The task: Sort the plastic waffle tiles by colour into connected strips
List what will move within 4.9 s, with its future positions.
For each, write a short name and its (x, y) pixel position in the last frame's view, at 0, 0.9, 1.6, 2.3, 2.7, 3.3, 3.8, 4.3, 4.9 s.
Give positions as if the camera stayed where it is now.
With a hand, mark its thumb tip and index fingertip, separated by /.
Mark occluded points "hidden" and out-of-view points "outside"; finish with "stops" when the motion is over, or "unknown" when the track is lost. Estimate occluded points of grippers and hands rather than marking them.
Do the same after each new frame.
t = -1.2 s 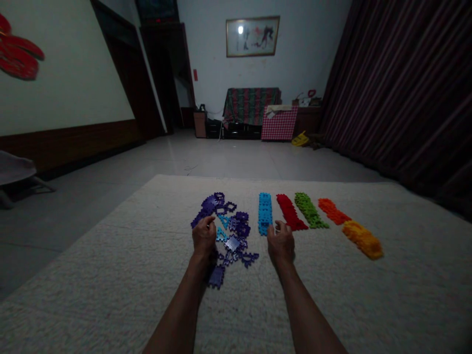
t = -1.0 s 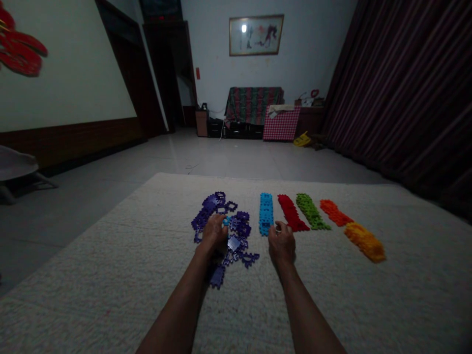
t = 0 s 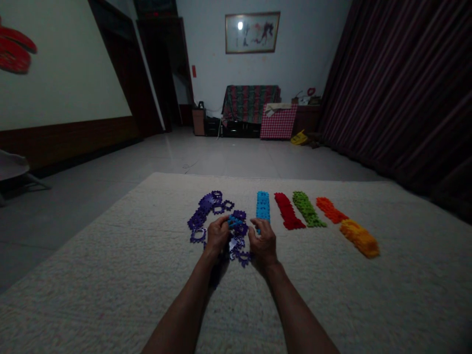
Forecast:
light blue waffle tile: (235, 222) (264, 229) (261, 231) (261, 230) (261, 230) (261, 231) (269, 234) (269, 234) hidden
light blue waffle tile: (219, 235) (219, 235) (219, 235) (219, 234) (218, 235) (227, 230) (239, 231) (241, 234) (265, 233)
left hand: (227, 222)/(232, 217) (227, 220)/(230, 214) (214, 219)/(216, 213) (212, 233)/(211, 234) (212, 232)/(211, 233) (220, 226)/(223, 227) (232, 232)/(236, 229) (236, 233)/(239, 226) (231, 225)/(233, 220)
right hand: (253, 226)/(250, 221) (265, 231)/(263, 220) (268, 234)/(265, 222) (267, 231)/(266, 220) (268, 231)/(266, 220) (264, 229)/(261, 220) (245, 233)/(242, 221) (243, 234)/(240, 226) (267, 231)/(266, 229)

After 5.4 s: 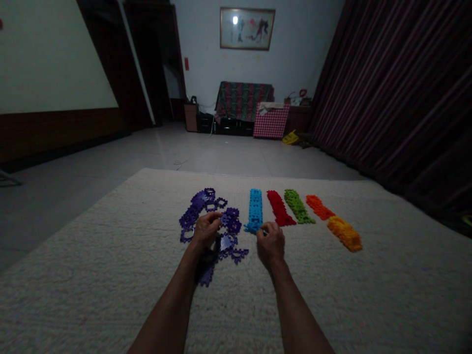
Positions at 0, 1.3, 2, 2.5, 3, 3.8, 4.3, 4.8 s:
left hand: (220, 221)/(222, 216) (229, 215)/(231, 205) (229, 217)/(229, 216) unknown
right hand: (262, 230)/(260, 230) (272, 218)/(268, 215) (269, 214)/(266, 213) (231, 252)/(229, 259) (216, 260)/(217, 264) (206, 253)/(203, 250) (207, 247)/(205, 246) (208, 255)/(212, 257)

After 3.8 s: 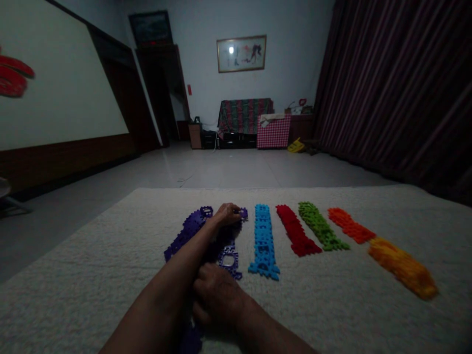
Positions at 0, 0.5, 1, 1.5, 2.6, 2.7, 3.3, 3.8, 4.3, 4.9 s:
purple square frame tile: hidden hidden (234, 227) (233, 226) (229, 228) (228, 230) (229, 226) (239, 210) stops
left hand: (239, 217)/(241, 211) (239, 215)/(240, 209) (230, 225)/(235, 226) (225, 228)/(233, 222) (222, 233)/(228, 226) (222, 232)/(228, 225) (222, 231)/(229, 215) (233, 214)/(236, 201) (236, 217)/(240, 204) (222, 218)/(224, 209)
right hand: (194, 304)/(191, 299) (196, 295)/(194, 293) (197, 309)/(203, 313) (210, 319)/(207, 324) (209, 317)/(206, 322) (209, 317)/(205, 322) (223, 331)/(222, 345) unknown

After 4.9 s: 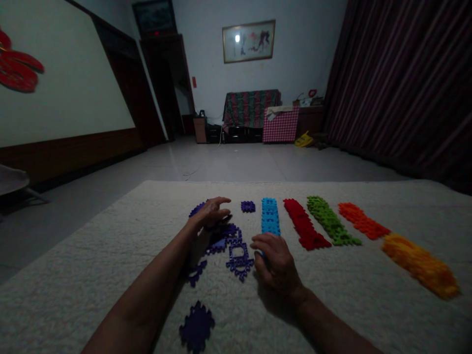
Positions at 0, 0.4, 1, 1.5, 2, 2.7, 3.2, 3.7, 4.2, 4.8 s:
purple square frame tile: hidden hidden hidden hidden (222, 217) (224, 216) (243, 202) (248, 203) stops
left hand: (228, 212)/(230, 202) (222, 220)/(226, 213) (222, 221)/(227, 214) (223, 221)/(228, 216) (226, 232)/(228, 224) (228, 236)/(226, 229) (241, 211)/(241, 201) (246, 211)/(247, 200) (231, 227)/(235, 221) (226, 240)/(230, 235)
right hand: (259, 256)/(250, 250) (262, 264)/(253, 250) (265, 263)/(258, 257) (266, 262)/(259, 254) (256, 266)/(248, 260) (282, 246)/(276, 244) (279, 235)/(273, 233) (283, 233)/(277, 232) (281, 234)/(279, 240) (275, 235)/(275, 240)

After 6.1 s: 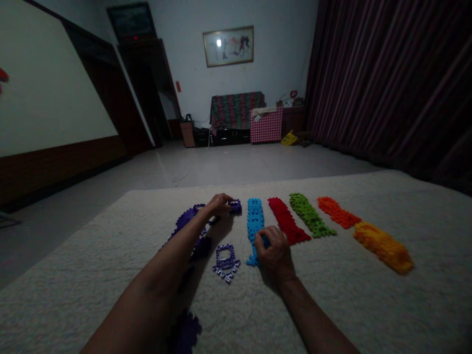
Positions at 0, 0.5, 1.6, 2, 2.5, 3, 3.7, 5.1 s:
purple square frame tile: hidden hidden (220, 222) (231, 204) stops
purple square frame tile: (225, 254) (225, 254) (225, 254) (225, 254) (225, 254) (225, 254) (228, 254) (229, 238)
left hand: (228, 208)/(233, 202) (215, 213)/(219, 206) (222, 228)/(220, 218) (233, 208)/(227, 196) (235, 205)/(226, 199) (204, 213)/(201, 212) (226, 250)/(228, 248) (226, 245)/(232, 236)

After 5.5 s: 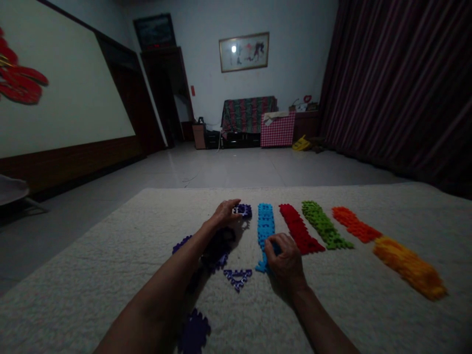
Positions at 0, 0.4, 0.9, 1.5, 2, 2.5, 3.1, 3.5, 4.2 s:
purple square frame tile: hidden hidden hidden (227, 234) (236, 221) (241, 231) (245, 215) stops
left hand: (238, 216)/(240, 202) (239, 210)/(242, 198) (232, 209)/(234, 198) (225, 236)/(225, 229) (231, 224)/(232, 225) (237, 237)/(243, 229) (241, 220)/(247, 208) (239, 221)/(245, 209) (216, 212)/(220, 209)

